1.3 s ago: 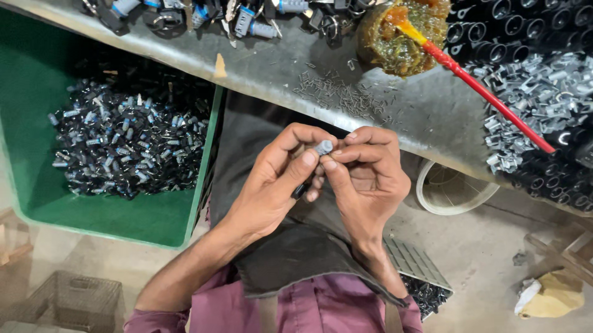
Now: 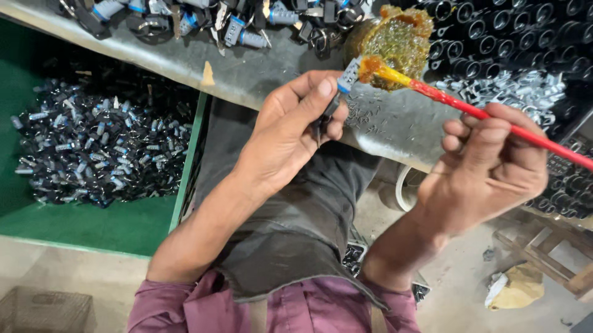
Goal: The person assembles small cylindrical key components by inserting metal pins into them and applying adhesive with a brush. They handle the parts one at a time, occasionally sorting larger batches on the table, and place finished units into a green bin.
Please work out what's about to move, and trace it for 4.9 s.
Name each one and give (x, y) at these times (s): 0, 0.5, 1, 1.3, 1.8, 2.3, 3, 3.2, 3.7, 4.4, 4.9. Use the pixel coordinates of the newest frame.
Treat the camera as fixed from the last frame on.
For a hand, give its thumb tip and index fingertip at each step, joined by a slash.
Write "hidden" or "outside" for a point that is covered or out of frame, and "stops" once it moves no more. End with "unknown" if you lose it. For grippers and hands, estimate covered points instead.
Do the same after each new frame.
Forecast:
red-handled brush with yellow tip: (482, 115) (463, 89) (463, 89) (463, 89) (463, 89) (478, 100) (467, 82) stops
grey and blue lock cylinder with black key: hidden hidden hidden (267, 130) (302, 151) (339, 89) hidden hidden hidden hidden hidden
grey and blue lock cylinder with black key: hidden hidden hidden hidden hidden hidden hidden hidden (164, 25) (276, 134) (281, 141)
left hand: (318, 91)/(334, 89) (168, 150)/(172, 134) (158, 0)/outside (260, 136)/(281, 121) (290, 155)/(308, 145) (321, 94)/(332, 89) (192, 59)/(161, 53) outside (125, 27)/(173, 62) (268, 142)/(279, 127) (277, 148)/(288, 135)
right hand: (506, 115)/(497, 105) (295, 143)/(297, 117) (259, 114)/(254, 91) (304, 143)/(312, 138) (308, 160)/(321, 158) (483, 114)/(482, 102) (386, 125)/(375, 114) (301, 130)/(303, 105) (259, 118)/(263, 85) (293, 142)/(300, 135) (293, 152)/(302, 145)

